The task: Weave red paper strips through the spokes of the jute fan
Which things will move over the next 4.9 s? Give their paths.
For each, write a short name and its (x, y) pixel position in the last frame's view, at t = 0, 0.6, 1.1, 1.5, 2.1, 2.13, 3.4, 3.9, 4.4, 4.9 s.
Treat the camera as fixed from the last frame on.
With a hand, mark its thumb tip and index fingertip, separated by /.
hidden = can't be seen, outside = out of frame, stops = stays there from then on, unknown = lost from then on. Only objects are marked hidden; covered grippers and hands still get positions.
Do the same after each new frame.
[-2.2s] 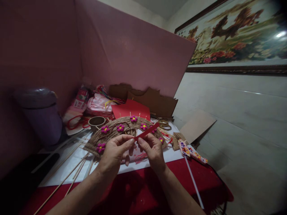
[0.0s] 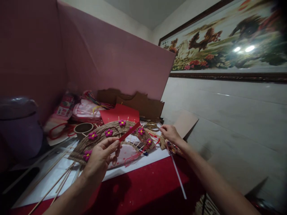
long red paper strip: (130, 132) (125, 131) (123, 130) (124, 127) (125, 130) (125, 131) (128, 131) (127, 132) (123, 154) (123, 154)
gold-handled scissors: (150, 127) (147, 124) (163, 115) (153, 158) (146, 159) (146, 159) (145, 162) (144, 165) (147, 163) (129, 178)
left hand: (122, 141)/(119, 141) (118, 138)/(115, 139) (116, 140)/(114, 139) (119, 141)/(116, 140) (120, 141)/(119, 142) (120, 141)/(118, 142) (120, 141)/(119, 143) (120, 141)/(118, 144) (118, 139)/(115, 141) (114, 137)/(113, 138)
right hand: (161, 128)/(159, 132) (150, 128)/(150, 124) (169, 117)/(165, 111) (159, 175)/(155, 162) (146, 175)/(146, 164) (146, 175)/(146, 164) (143, 178)/(145, 169) (140, 182)/(144, 172) (147, 179)/(150, 171) (141, 182)/(131, 173)

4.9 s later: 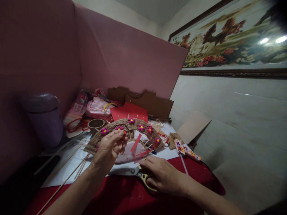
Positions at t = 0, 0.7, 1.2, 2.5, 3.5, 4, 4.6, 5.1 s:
small red paper piece: (125, 133) (129, 135) (131, 138) (133, 141) (133, 142) (132, 142) (133, 143) (136, 143)
left hand: (125, 133)/(124, 134) (130, 135)/(127, 136) (132, 138)/(129, 140) (134, 141)/(132, 143) (134, 140)/(133, 144) (135, 143)/(132, 145) (135, 141)/(131, 141) (137, 144)/(136, 143)
right hand: (150, 179)/(141, 169) (133, 140)/(129, 138) (136, 145)/(130, 138) (136, 147)/(133, 143) (137, 145)/(134, 144) (135, 148)/(131, 145) (136, 145)/(134, 141) (137, 142)/(137, 143)

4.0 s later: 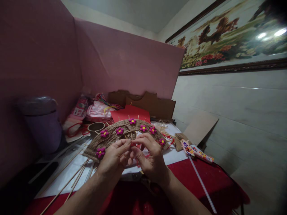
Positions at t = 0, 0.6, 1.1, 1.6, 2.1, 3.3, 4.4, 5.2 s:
small red paper piece: (132, 142) (133, 143) (136, 143) (136, 143) (137, 144) (135, 142) (156, 130) (156, 129)
left hand: (136, 142)/(133, 145) (135, 140)/(131, 142) (138, 143)/(136, 142) (137, 145)/(136, 144) (136, 145)/(136, 143) (135, 140)/(132, 142) (142, 168)/(146, 172) (143, 168)/(148, 175)
right hand: (135, 148)/(132, 145) (137, 145)/(135, 141) (138, 142)/(137, 143) (139, 146)/(138, 147) (139, 147)/(139, 146) (139, 148)/(136, 146) (157, 133)/(156, 134) (157, 133)/(155, 133)

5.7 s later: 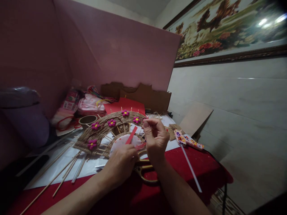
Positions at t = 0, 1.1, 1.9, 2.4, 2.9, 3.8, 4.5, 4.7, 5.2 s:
left hand: (134, 156)/(138, 163) (135, 157)/(138, 162) (135, 156)/(141, 162) (136, 155)/(142, 164) (135, 156)/(143, 165) stops

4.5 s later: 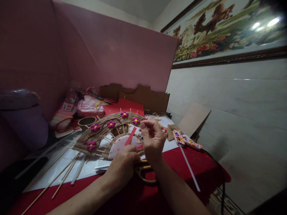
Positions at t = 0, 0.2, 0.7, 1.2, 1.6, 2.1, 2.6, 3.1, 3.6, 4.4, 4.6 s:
small red paper piece: (143, 120) (143, 120) (143, 120) (143, 120) (127, 132) (125, 134) (126, 132) (124, 134) stops
left hand: (138, 158)/(145, 165) (138, 158)/(145, 166) (137, 158)/(144, 165) (138, 151)/(139, 147) (124, 138)/(125, 130) (126, 137)/(123, 132) (125, 137)/(124, 132) (124, 135)/(123, 131) (126, 136)/(124, 132) stops
right hand: (142, 125)/(141, 124) (142, 124)/(141, 124) (142, 125)/(141, 125) (143, 124)/(141, 124) (131, 129)/(126, 133) (126, 132)/(125, 135) (129, 128)/(124, 133) (126, 132)/(124, 134) (126, 132)/(126, 135) stops

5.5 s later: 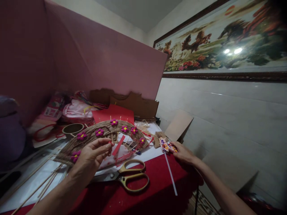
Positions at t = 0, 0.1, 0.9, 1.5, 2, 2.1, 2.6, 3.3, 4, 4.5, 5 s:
floral hot glue gun: (169, 146) (168, 146) (170, 141) (179, 130) (173, 133) (168, 139) (166, 148) (168, 150) stops
small wooden toothpick: hidden hidden hidden hidden hidden hidden hidden hidden (153, 129) (166, 132) (165, 134)
right hand: (173, 151)/(168, 145) (171, 150)/(168, 146) (171, 148)/(170, 142) (175, 136)/(177, 142) (167, 135)/(170, 136) (168, 143)/(169, 139) (168, 151)/(169, 149) (151, 134)/(149, 132) (156, 132)/(152, 132) (167, 128)/(165, 131) (164, 129)/(163, 134)

